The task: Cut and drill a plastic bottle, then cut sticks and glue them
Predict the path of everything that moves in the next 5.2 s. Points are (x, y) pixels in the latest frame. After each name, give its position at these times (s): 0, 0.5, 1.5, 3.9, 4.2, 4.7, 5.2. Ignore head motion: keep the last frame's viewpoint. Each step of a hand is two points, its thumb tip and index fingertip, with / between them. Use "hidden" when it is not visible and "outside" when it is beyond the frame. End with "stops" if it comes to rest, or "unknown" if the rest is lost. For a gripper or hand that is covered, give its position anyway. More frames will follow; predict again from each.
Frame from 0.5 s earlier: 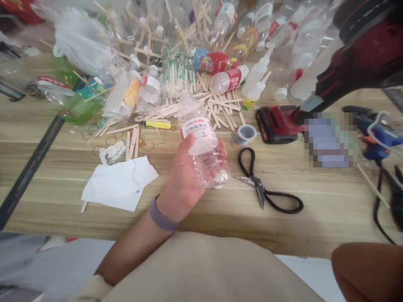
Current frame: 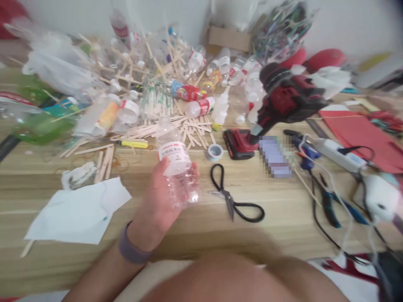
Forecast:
clear plastic bottle with red and white label: (177, 164) (168, 170) (171, 162) (167, 166) (173, 160) stops
black loop-handled scissors: (229, 196) (229, 196) (244, 201) (193, 231) (208, 203) (212, 198) (210, 199)
left hand: (169, 159)/(188, 161) (164, 164)/(181, 162) (153, 150)/(180, 150) (147, 166)/(183, 162) (163, 148)/(180, 151) (163, 144)/(183, 150) (172, 150)/(180, 151)

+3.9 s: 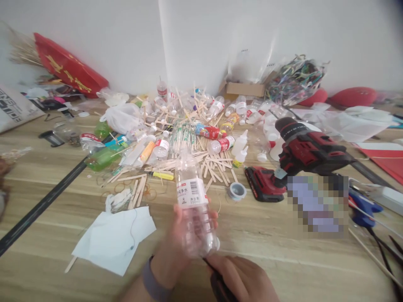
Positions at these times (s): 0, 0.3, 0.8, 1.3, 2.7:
clear plastic bottle with red and white label: (194, 206) (198, 198) (198, 198) (197, 199) (189, 190)
black loop-handled scissors: (219, 284) (234, 253) (238, 248) (235, 248) (233, 235)
left hand: (180, 205)/(207, 202) (190, 185)/(205, 191) (190, 183)/(209, 192) (198, 189)/(205, 190) (199, 183)/(191, 182)
right hand: (219, 267)/(203, 255) (217, 245)/(208, 237) (219, 234)/(215, 239) (219, 236)/(218, 246) (211, 217)/(213, 224)

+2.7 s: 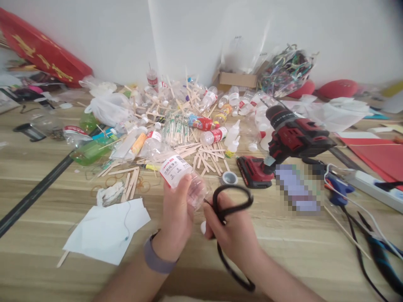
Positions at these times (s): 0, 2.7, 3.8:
black loop-handled scissors: (225, 218) (218, 217) (210, 219)
left hand: (192, 171)/(185, 171) (191, 177)/(185, 180) (194, 180)/(186, 182)
right hand: (204, 203)/(207, 210) (196, 209)/(202, 212) (201, 214)/(207, 218)

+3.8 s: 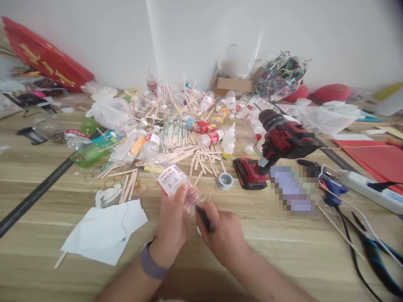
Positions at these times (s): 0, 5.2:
black loop-handled scissors: (205, 218) (246, 260)
left hand: (189, 181)/(182, 183) (184, 168)/(186, 173)
right hand: (195, 213)/(202, 218) (241, 228)/(231, 225)

